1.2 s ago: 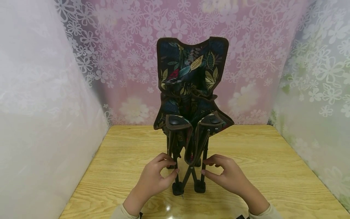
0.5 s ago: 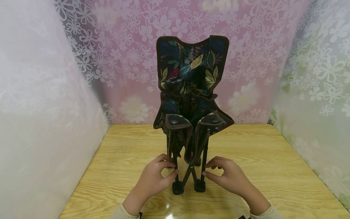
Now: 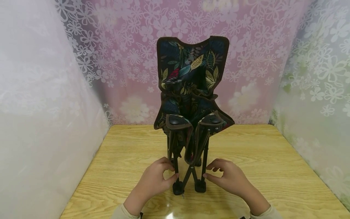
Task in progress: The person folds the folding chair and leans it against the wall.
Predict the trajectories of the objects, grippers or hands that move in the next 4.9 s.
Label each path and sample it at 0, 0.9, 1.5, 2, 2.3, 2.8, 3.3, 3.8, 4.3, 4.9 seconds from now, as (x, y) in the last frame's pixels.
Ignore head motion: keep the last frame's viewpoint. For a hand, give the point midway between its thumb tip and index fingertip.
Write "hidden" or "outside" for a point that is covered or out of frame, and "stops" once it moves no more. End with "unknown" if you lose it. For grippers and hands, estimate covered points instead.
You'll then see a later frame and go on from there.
left hand: (181, 173) (181, 175) (181, 176) (182, 177) (182, 179) (184, 180) (184, 182) (184, 185) (182, 189) (183, 189)
right hand: (207, 172) (207, 173) (206, 172) (204, 173) (202, 174) (201, 175) (201, 177) (201, 180) (201, 182) (202, 185)

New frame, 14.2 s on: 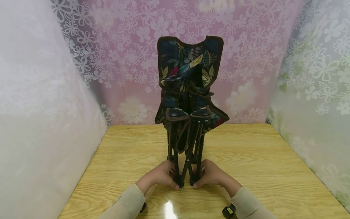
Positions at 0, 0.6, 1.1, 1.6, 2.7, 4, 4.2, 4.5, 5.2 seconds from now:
left hand: (183, 182) (183, 182) (183, 182) (183, 181) (184, 179) (184, 175) stops
right hand: (197, 180) (197, 180) (197, 179) (197, 179) (197, 177) (197, 173) stops

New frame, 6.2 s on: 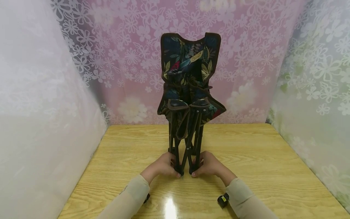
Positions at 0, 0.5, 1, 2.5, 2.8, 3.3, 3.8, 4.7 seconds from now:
left hand: (183, 171) (183, 170) (183, 169) (183, 166) (183, 165) (183, 164) stops
right hand: (196, 170) (196, 169) (196, 168) (195, 165) (195, 164) (195, 163) stops

